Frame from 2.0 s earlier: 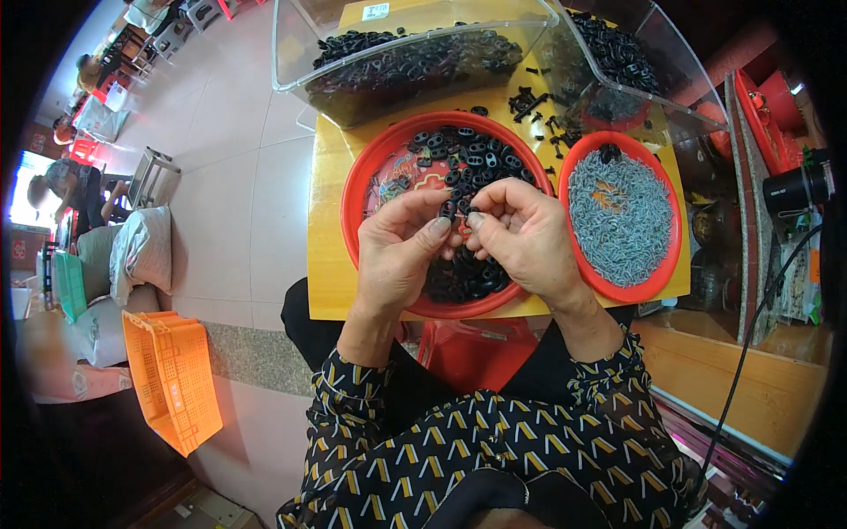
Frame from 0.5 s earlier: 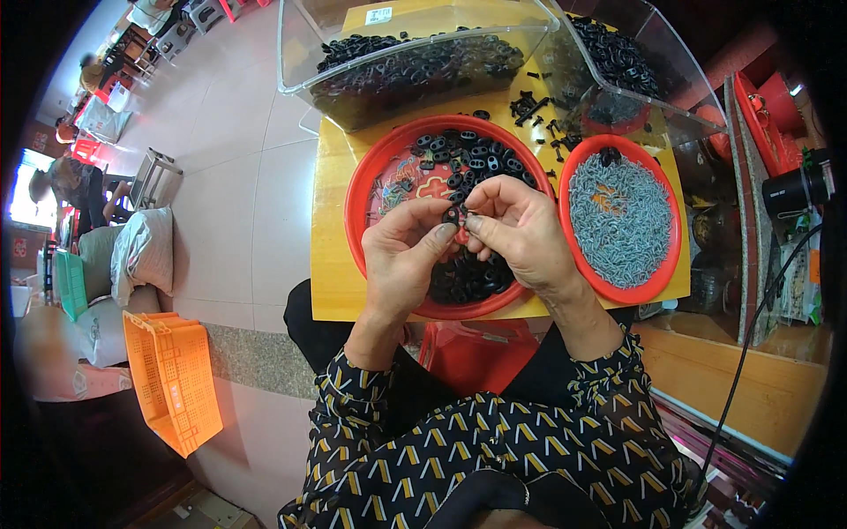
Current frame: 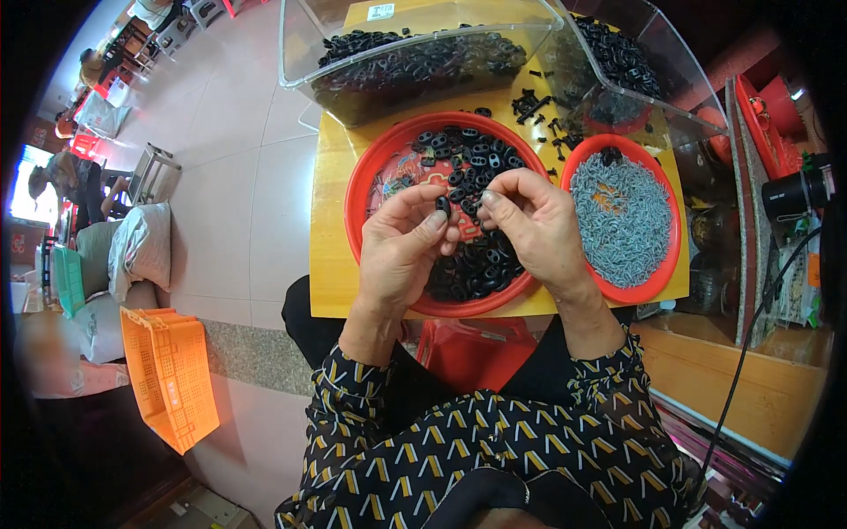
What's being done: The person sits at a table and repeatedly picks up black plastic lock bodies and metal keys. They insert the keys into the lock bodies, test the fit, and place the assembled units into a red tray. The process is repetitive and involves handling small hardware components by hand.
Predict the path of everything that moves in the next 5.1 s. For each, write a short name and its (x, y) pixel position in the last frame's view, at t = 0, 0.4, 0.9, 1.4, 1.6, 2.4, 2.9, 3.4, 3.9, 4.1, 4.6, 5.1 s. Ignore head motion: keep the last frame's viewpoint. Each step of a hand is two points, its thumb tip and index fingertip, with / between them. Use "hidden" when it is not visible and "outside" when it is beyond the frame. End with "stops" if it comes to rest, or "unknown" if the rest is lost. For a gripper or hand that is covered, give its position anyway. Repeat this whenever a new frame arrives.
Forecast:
black oval lock body: (442, 206) (451, 210) (454, 214) (454, 217) (455, 217) (464, 232) (466, 232) (463, 223) (464, 231) (589, 86) hidden hidden
small black plastic insert: (482, 196) (480, 202) (475, 206) (471, 209) (470, 211) hidden hidden hidden hidden hidden hidden hidden
left hand: (441, 214)/(443, 188) (449, 218)/(450, 191) (457, 225)/(455, 196) (457, 231)/(456, 201) (459, 232)/(458, 203) (461, 240)/(465, 214) (462, 242)/(466, 215) (459, 235)/(457, 206) (448, 237)/(447, 209) (389, 200)/(386, 181) (413, 214)/(408, 207) (415, 222)/(411, 212)
right hand: (487, 198)/(484, 192) (484, 207)/(483, 200) (479, 212)/(479, 207) (477, 215)/(478, 213) (473, 218)/(474, 216) (478, 234)/(470, 218) (478, 235)/(473, 225) (479, 221)/(468, 217) (474, 227)/(470, 231) (613, 96)/(599, 100) (517, 192)/(516, 185) (488, 219)/(484, 212)

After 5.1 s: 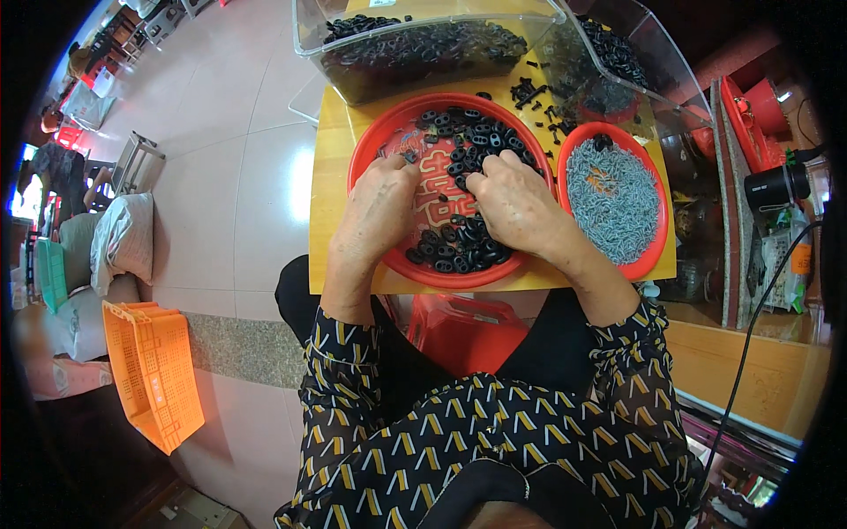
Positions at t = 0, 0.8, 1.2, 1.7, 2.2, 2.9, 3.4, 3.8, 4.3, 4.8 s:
small black plastic insert: hidden hidden (461, 181) (457, 183) (458, 187) (460, 193) (457, 197) (485, 165) (504, 152) (490, 161)
left hand: (416, 199)/(412, 189) (404, 170)/(410, 161) (413, 172)/(414, 169) (435, 185)/(437, 178) (432, 187)/(433, 173) (444, 190)/(441, 174) (447, 198)/(446, 187) (421, 172)/(421, 154) (442, 171)/(445, 156) (463, 186)/(463, 173)
right hand: (488, 197)/(483, 189) (483, 210)/(480, 204) (472, 183)/(479, 182) (463, 190)/(456, 178) (467, 194)/(458, 182) (465, 199)/(465, 187) (462, 203)/(460, 194) (489, 168)/(488, 160) (508, 153)/(501, 149) (498, 162)/(489, 158)

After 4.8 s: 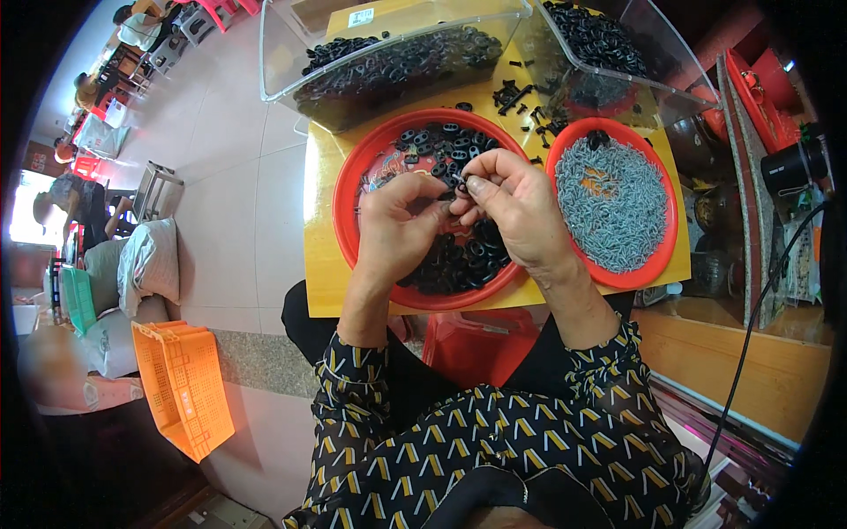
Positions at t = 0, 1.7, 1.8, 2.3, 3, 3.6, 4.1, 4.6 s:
small black plastic insert: (464, 180) (460, 197) (458, 196) (452, 204) (452, 208) (446, 206) hidden hidden
black oval lock body: (446, 197) (429, 204) (427, 202) (433, 208) (437, 211) stops
left hand: (445, 206)/(443, 193) (428, 213)/(433, 185) (427, 211)/(432, 184) (437, 217)/(439, 191) stops
right hand: (472, 181)/(464, 177) (464, 197)/(459, 196) (463, 199)/(458, 196) (457, 207)/(456, 201) (459, 212)/(457, 208) (453, 207)/(447, 199) (455, 209)/(450, 205) (449, 209)/(445, 199)

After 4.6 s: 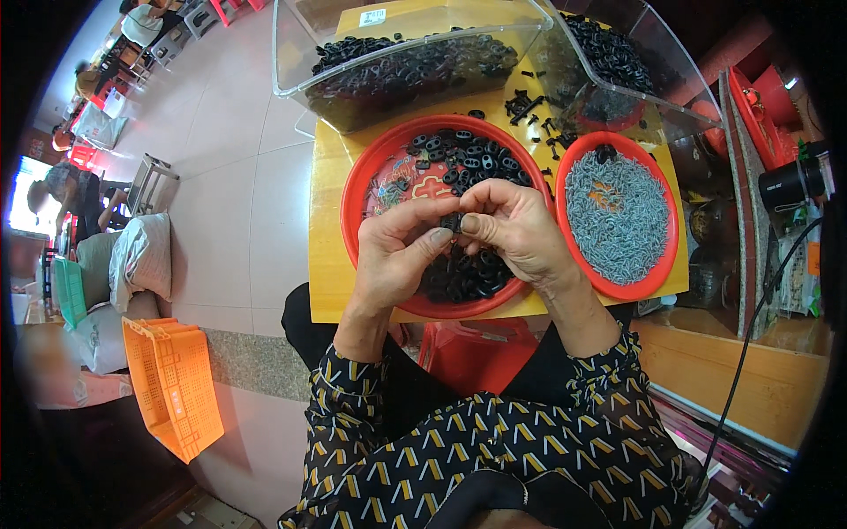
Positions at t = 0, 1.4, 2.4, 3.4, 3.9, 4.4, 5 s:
tiny metal spring: hidden hidden hidden hidden hidden (411, 190) (436, 204)
left hand: (448, 231)/(454, 202) (449, 231)/(451, 199) (459, 235)/(462, 201) (417, 210)/(408, 197) (413, 192)/(416, 184) (405, 191)/(406, 189) (429, 210)/(434, 201)
right hand: (464, 217)/(460, 206) (466, 220)/(459, 218) (478, 210)/(470, 215) (494, 206)/(493, 195) (472, 206)/(462, 198) (461, 204)/(454, 190) (443, 212)/(436, 211)

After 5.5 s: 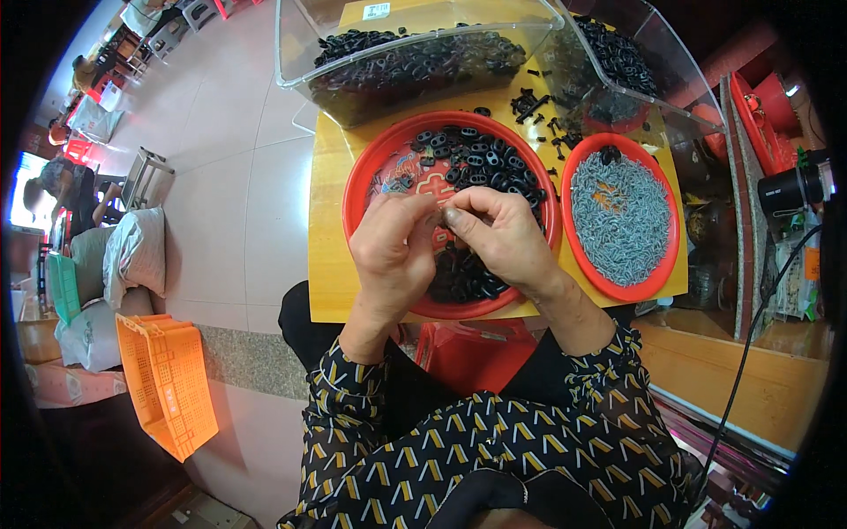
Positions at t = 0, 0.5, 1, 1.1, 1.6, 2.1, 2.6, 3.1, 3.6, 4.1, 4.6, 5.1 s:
small black plastic insert: hidden hidden (459, 203) (465, 195) (454, 210) (453, 213) (453, 214) (452, 217) (459, 207) (495, 181) (485, 199) (506, 180)
left hand: (431, 214)/(433, 203) (442, 218)/(433, 204) (424, 209)/(419, 193) (425, 209)/(420, 193) (431, 207)/(426, 189) (437, 214)/(431, 193) unknown
right hand: (444, 213)/(441, 214) (453, 216)/(451, 216) (461, 208)/(456, 202) (465, 205)/(460, 197) (459, 218)/(456, 204) (456, 221)/(456, 212) (456, 222)/(455, 216) (455, 224)/(453, 220) (463, 211)/(460, 206) (499, 186)/(496, 178) (488, 204)/(486, 197) (506, 186)/(506, 181)

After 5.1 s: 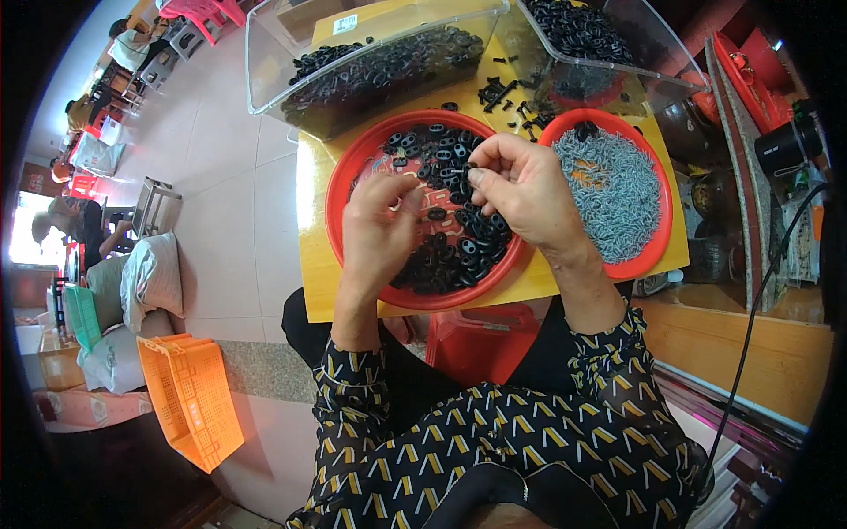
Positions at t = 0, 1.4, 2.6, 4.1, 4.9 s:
small black plastic insert: (470, 169) (437, 199) (447, 209) hidden hidden
left hand: (422, 195)/(417, 186) (428, 218)/(432, 191) (437, 229)/(433, 198) (423, 221)/(418, 186) (439, 241)/(439, 203)
right hand: (470, 175)/(470, 170) (444, 199)/(441, 200) (449, 216)/(449, 212) (442, 196)/(431, 199) (443, 213)/(438, 217)

